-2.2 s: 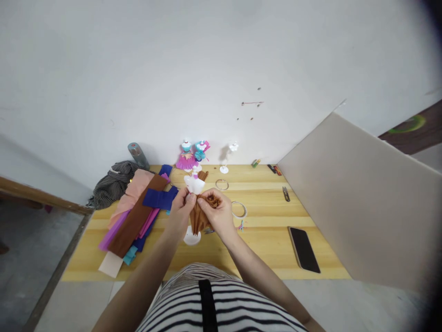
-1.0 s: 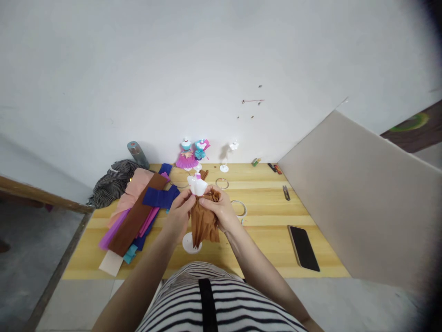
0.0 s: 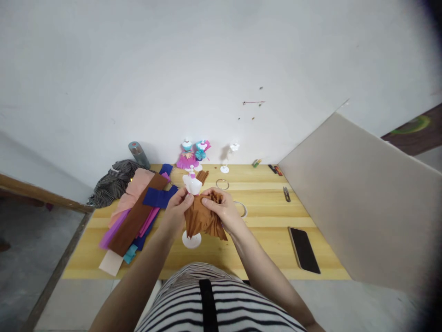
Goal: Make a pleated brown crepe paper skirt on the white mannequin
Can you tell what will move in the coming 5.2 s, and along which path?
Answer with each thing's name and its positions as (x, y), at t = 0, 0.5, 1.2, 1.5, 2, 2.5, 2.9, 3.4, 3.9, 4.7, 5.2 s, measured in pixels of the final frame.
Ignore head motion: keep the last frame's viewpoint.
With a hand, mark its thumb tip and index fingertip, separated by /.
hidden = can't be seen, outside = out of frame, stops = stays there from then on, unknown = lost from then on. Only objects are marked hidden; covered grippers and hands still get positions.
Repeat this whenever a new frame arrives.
pleated brown crepe paper skirt: (204, 217) (204, 216) (202, 216) (200, 217) (199, 220) (196, 220) (196, 221) (197, 220) (198, 222) stops
left hand: (195, 195)/(198, 186) (196, 197)/(200, 188) (194, 197)/(198, 189) (194, 197)/(197, 189) (191, 199)/(193, 183) (188, 201)/(191, 197) (188, 201)/(190, 195) (187, 200)/(190, 195) (190, 202)/(194, 194) (193, 204)/(197, 195) (195, 205)/(199, 198)
right hand: (202, 200)/(205, 199) (200, 200)/(207, 203) (198, 201)/(205, 202) (198, 199)/(204, 203) (193, 201)/(196, 199) (191, 203)/(195, 201) (190, 202)/(193, 198) (193, 204)/(198, 205) (194, 203)/(200, 204) stops

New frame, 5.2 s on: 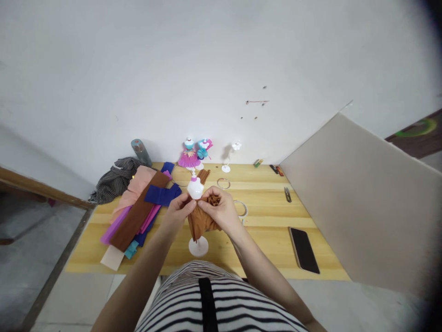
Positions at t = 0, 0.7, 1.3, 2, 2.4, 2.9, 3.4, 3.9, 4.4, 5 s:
white mini mannequin on a stand: (195, 191) (197, 190) (197, 187) (196, 187) (196, 185) (198, 185) (200, 185) (206, 185) stops
left hand: (197, 202)/(201, 195) (200, 204)/(205, 197) (198, 200)/(202, 194) (198, 198)/(202, 194) (198, 197)/(202, 192) (199, 197)/(204, 194) (202, 195)/(205, 187) (200, 201)/(201, 197) (198, 196)/(198, 194) (198, 193)/(201, 193)
right hand: (200, 202)/(205, 202) (199, 201)/(208, 202) (201, 200)/(206, 202) (200, 199)/(208, 201) (200, 198)/(206, 202) (200, 197)/(205, 203) (201, 197)/(204, 190) (209, 198)/(209, 187) (208, 200)/(208, 190) (205, 200)/(209, 190)

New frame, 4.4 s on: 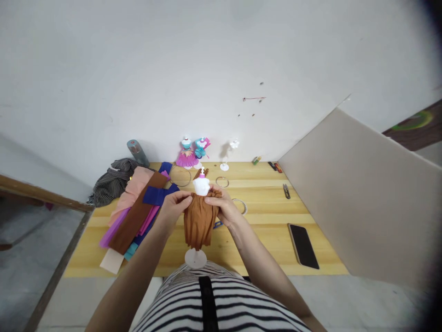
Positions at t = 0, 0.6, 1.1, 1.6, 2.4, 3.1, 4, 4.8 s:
right hand: (205, 201)/(206, 192) (202, 202)/(206, 192) (200, 201)/(206, 192) (199, 201)/(205, 194) (202, 202)/(206, 203) (200, 201)/(205, 198) (200, 203)/(203, 199) (201, 204)/(207, 202)

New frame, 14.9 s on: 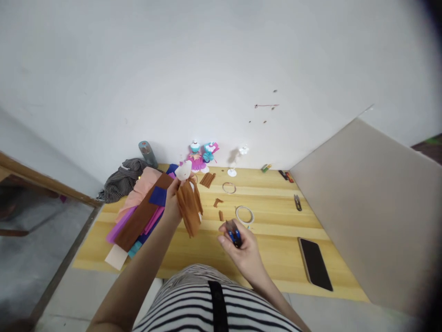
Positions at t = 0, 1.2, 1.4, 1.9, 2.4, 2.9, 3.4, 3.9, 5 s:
white mini mannequin on a stand: hidden (216, 188) (217, 190) (217, 190) (218, 186) (219, 185) (222, 185) (227, 187) (212, 183)
pleated brown crepe paper skirt: hidden (214, 210) (197, 203) (212, 216) (210, 218) (211, 220) (216, 225) (217, 227) (207, 214)
blue-handled thread snips: (233, 233) (255, 198) (241, 201) (236, 189) (236, 175) (235, 173) (237, 171) (239, 173) (227, 176)
right hand: (219, 235)/(221, 235) (235, 198)/(235, 188) (223, 198)/(230, 188) (224, 191)/(224, 192) (224, 180)/(224, 179) (226, 180)/(226, 180) (227, 179)/(224, 180) (232, 179)/(226, 179) (217, 177)/(217, 180)

